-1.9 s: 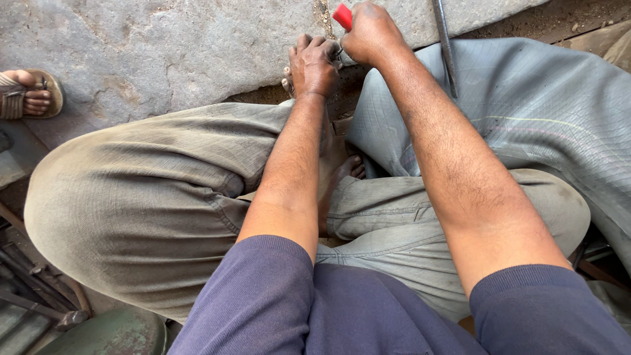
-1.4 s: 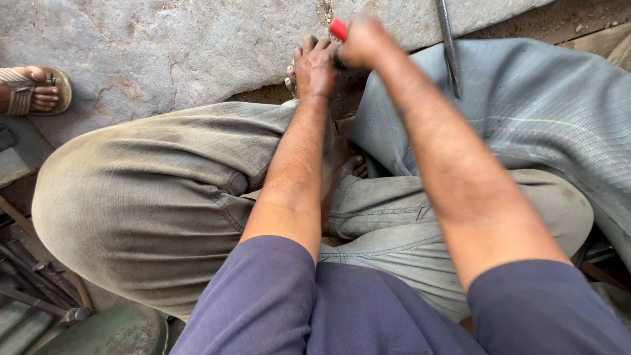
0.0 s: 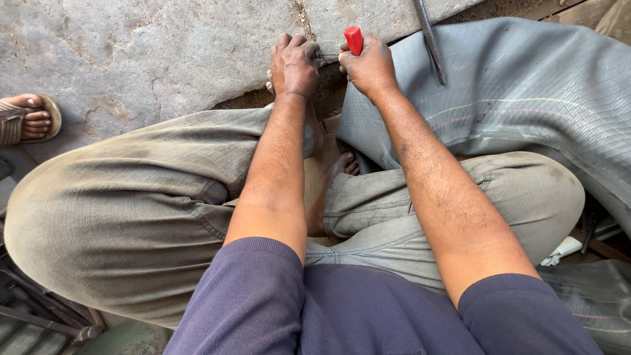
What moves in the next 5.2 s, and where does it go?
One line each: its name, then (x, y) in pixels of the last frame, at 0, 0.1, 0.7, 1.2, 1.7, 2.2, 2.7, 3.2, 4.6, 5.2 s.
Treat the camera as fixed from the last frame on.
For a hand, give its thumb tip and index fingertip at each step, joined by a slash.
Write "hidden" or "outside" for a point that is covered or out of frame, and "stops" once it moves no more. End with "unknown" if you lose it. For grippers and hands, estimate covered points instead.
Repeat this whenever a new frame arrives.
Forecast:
red T-handle reamer tool: (355, 43) (356, 42) (355, 41) (350, 42) (344, 43) (342, 44) (344, 37) (345, 40) (352, 34) (366, 26)
small metal valve fitting: (317, 57) (319, 56) (317, 55) (316, 55) (315, 55) (319, 55) (316, 53) (316, 54) (315, 55) (301, 33)
left hand: (322, 62)/(318, 47) (322, 62)/(318, 47) (321, 60)/(316, 46) (321, 60)/(317, 46) (322, 61)/(314, 45) (321, 60)/(313, 41) (320, 58)/(315, 45) (320, 60)/(313, 47) (319, 60)/(313, 48) (302, 40)/(301, 32)
right hand: (344, 55)/(344, 47) (344, 55)/(345, 46) (344, 54)/(345, 45) (341, 52)/(343, 47) (335, 52)/(340, 47) (333, 52)/(339, 46) (337, 51)/(341, 46) (337, 52)/(340, 46) (342, 49)/(345, 41) (354, 38)/(358, 31)

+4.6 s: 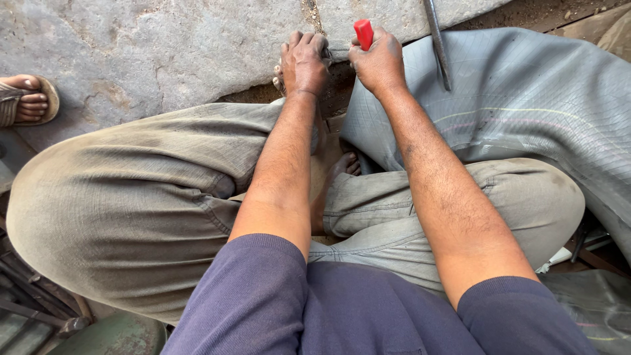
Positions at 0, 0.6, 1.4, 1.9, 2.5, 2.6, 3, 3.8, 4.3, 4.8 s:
red T-handle reamer tool: (365, 35) (380, 28) (379, 33) (377, 32) (373, 34) (373, 33) (368, 46) (371, 40) (363, 49) (364, 49)
small metal valve fitting: (326, 54) (313, 32) (325, 55) stops
left hand: (329, 59)/(325, 47) (314, 39)/(313, 31) (320, 63)/(325, 51) (326, 62)/(327, 51) (330, 64)/(329, 50) stops
right hand: (355, 50)/(357, 42) (368, 39)/(372, 33) (368, 42)/(372, 36) (368, 44)/(371, 37) (365, 46)/(368, 41) (363, 46)/(368, 42) (358, 55)/(362, 50) (362, 51)/(363, 40) (355, 61)/(357, 58) (354, 61)/(354, 54)

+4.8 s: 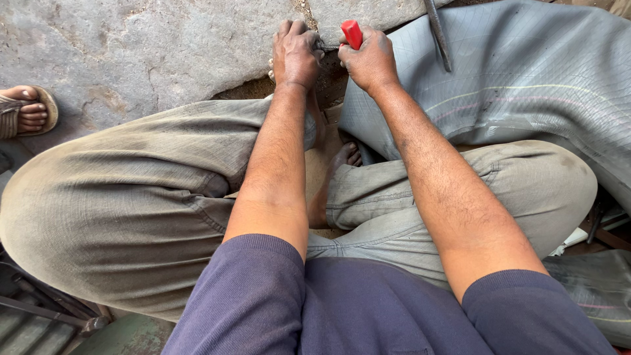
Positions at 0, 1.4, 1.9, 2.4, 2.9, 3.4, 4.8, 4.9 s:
small metal valve fitting: (318, 45) (312, 44) (319, 46) (319, 47) (318, 45) (318, 42) (303, 52) (303, 52)
left hand: (322, 55)/(318, 40) (308, 56)/(307, 42) (321, 54)/(315, 40) (317, 52)/(315, 41) (318, 53)/(315, 40) (322, 54)/(314, 35) (328, 38)/(347, 44) (328, 38)/(347, 46)
right hand: (344, 49)/(344, 43) (339, 50)/(344, 47) (338, 51)/(341, 47) (340, 50)/(342, 46) (341, 51)/(341, 44) (341, 50)/(342, 45) (338, 52)/(347, 30) (336, 51)/(346, 25)

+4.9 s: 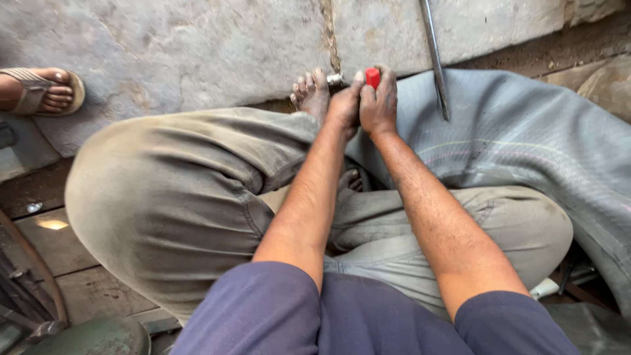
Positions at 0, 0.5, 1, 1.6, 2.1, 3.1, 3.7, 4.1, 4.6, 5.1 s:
red T-handle reamer tool: (373, 79) (374, 85) (365, 87) (365, 89) (367, 87) (358, 85) (363, 82) (363, 83) (382, 110) (396, 107)
long steel ring wrench: (435, 57) (435, 57) (424, 42) (411, 108) (373, 110) (365, 100) (396, 88) (391, 89) (433, 73) (452, 128)
left hand: (359, 76)/(372, 86) (362, 74)/(370, 92) (360, 66)/(367, 86) (358, 69)/(364, 87) (361, 77)/(365, 89) (354, 75)/(358, 89) (354, 74)/(359, 87) (356, 75)/(359, 87) (373, 89)/(378, 111) (396, 85)/(394, 110)
right hand: (367, 88)/(378, 69) (381, 77)/(379, 62) (425, 87)/(440, 80) (381, 143)/(372, 158) (364, 140)/(344, 160) (362, 135)/(345, 153) (373, 139)/(354, 158) (368, 138)/(350, 160) (420, 113)/(415, 130) (401, 122)/(414, 97)

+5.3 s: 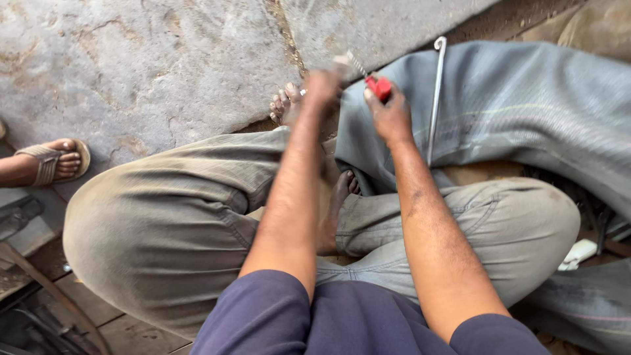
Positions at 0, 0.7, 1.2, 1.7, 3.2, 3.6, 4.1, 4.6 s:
red T-handle reamer tool: (379, 88) (362, 94) (358, 95) (414, 85) (472, 174) (459, 170) (462, 189) (465, 203)
small metal valve fitting: (303, 93) (319, 82) (323, 78) (371, 65) (427, 183) (406, 177) (413, 187) (417, 210)
left hand: (336, 65)/(335, 79) (324, 93)/(317, 78) (325, 91)/(319, 77) (370, 64)/(369, 56) (396, 170)/(419, 177) (372, 157)/(398, 175) (378, 149)/(413, 183) (389, 167)/(433, 177)
right hand: (366, 94)/(374, 80) (356, 101)/(362, 95) (354, 102)/(360, 95) (396, 90)/(404, 75) (434, 191)/(433, 150) (427, 188)/(412, 145) (404, 198)/(415, 162) (406, 215)/(425, 184)

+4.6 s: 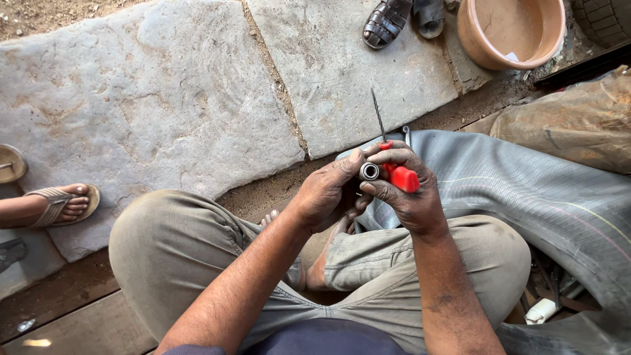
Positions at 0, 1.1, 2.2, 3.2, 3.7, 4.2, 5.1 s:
red T-handle reamer tool: (397, 174) (388, 173) (392, 159) (392, 161) (396, 164) (404, 158) (395, 162)
small metal valve fitting: (369, 172) (362, 171) (363, 159) (362, 161) (366, 159) (367, 152) (358, 156)
left hand: (352, 151)/(379, 164) (349, 142)/(375, 161) (350, 143)/(376, 166) (349, 146)/(359, 175) (352, 144)/(364, 173) (362, 163)/(365, 143) (355, 170)/(359, 146)
right hand: (365, 189)/(373, 162) (359, 189)/(366, 160) (375, 166)/(366, 151) (370, 170)/(368, 158) (370, 172)/(367, 151) (374, 168)/(379, 145) (368, 172)/(369, 150)

